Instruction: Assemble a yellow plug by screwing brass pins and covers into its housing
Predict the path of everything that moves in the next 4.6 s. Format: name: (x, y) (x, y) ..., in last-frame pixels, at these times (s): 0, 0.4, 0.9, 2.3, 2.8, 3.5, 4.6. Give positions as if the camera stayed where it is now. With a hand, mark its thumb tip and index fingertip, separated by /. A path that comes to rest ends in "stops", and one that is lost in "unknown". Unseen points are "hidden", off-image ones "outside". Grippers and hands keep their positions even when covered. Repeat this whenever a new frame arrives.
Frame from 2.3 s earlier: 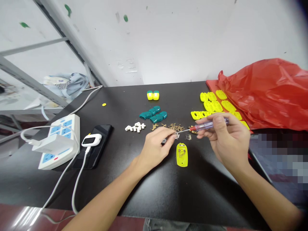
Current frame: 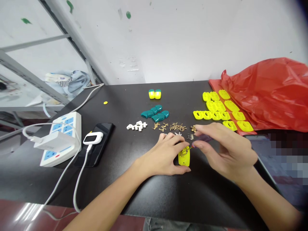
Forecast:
right hand: (195, 142)/(194, 128) (198, 142)/(199, 130) (203, 143)/(199, 131) (200, 146)/(200, 131) (204, 142)/(195, 131) (195, 144)/(196, 131) (199, 139)/(201, 131)

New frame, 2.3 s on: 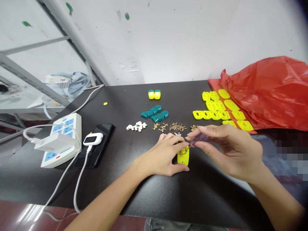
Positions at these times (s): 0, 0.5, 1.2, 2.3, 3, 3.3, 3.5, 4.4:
right hand: (199, 147)/(199, 131) (203, 142)/(194, 131) (194, 144)/(195, 131) (198, 140)/(199, 131) (199, 140)/(199, 132) (198, 141)/(199, 133) (194, 142)/(201, 137) (197, 141)/(201, 134)

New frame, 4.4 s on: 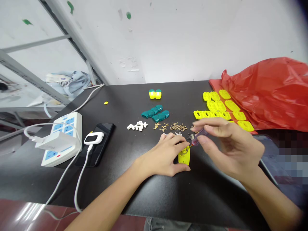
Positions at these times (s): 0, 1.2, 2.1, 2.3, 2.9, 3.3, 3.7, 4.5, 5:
left hand: (192, 173)/(192, 147) (191, 174)/(191, 148) (191, 175)/(184, 157) (191, 175)/(184, 158) (191, 175)/(184, 157) (191, 175)/(183, 157) stops

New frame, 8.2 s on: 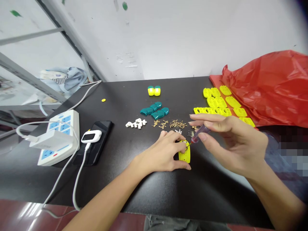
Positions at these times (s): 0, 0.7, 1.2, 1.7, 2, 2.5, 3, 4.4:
purple-handled screwdriver: (198, 133) (199, 133) (198, 134) (198, 134) (199, 133) (200, 134) (199, 135) (207, 124)
left hand: (192, 173)/(182, 157) (192, 173)/(183, 157) (192, 173)/(182, 157) (192, 172)/(182, 157) (193, 172)/(183, 157) (198, 170)/(184, 158) (195, 172)/(183, 158) (194, 173)/(186, 146)
right hand: (199, 139)/(204, 130) (198, 139)/(204, 135) (198, 140)/(204, 133) (194, 140)/(203, 138) (195, 139)/(203, 138) (195, 138)/(202, 134) (196, 141)/(201, 138) (207, 123)/(229, 109)

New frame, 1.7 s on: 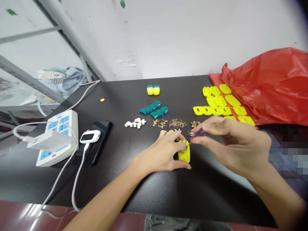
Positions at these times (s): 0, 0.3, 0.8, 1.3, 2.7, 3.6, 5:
purple-handled screwdriver: (198, 133) (198, 133) (199, 133) (199, 134) (206, 124) (205, 124) (198, 123)
left hand: (192, 172)/(182, 157) (193, 171)/(182, 156) (198, 170)/(183, 157) (195, 171)/(183, 157) (193, 173)/(185, 146) (195, 174)/(183, 155) (194, 174)/(185, 152)
right hand: (194, 140)/(202, 137) (194, 139)/(203, 137) (195, 137)/(202, 133) (196, 140)/(201, 137) (207, 123)/(229, 108) (206, 120)/(222, 107) (195, 126)/(203, 116)

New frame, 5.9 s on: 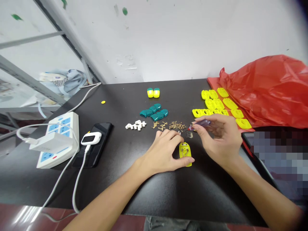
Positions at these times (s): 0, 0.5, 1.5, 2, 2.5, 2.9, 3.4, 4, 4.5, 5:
purple-handled screwdriver: (197, 126) (200, 124) (198, 132) (195, 134) (200, 132) (198, 133) (195, 135) (191, 136) stops
left hand: (194, 164)/(183, 146) (187, 148)/(181, 140) (179, 137)/(178, 138) (183, 142)/(178, 139) (194, 175)/(189, 139) (193, 176)/(188, 146) (194, 174)/(189, 147) (193, 173)/(190, 148) (193, 172)/(189, 148) (192, 172)/(190, 150)
right hand: (194, 127)/(204, 119) (197, 126)/(208, 117) (197, 135)/(209, 123) (194, 137)/(204, 127) (201, 131)/(214, 118) (198, 133)/(208, 120) (196, 137)/(202, 123) (196, 142)/(194, 128) (193, 142)/(193, 131) (192, 144)/(191, 135)

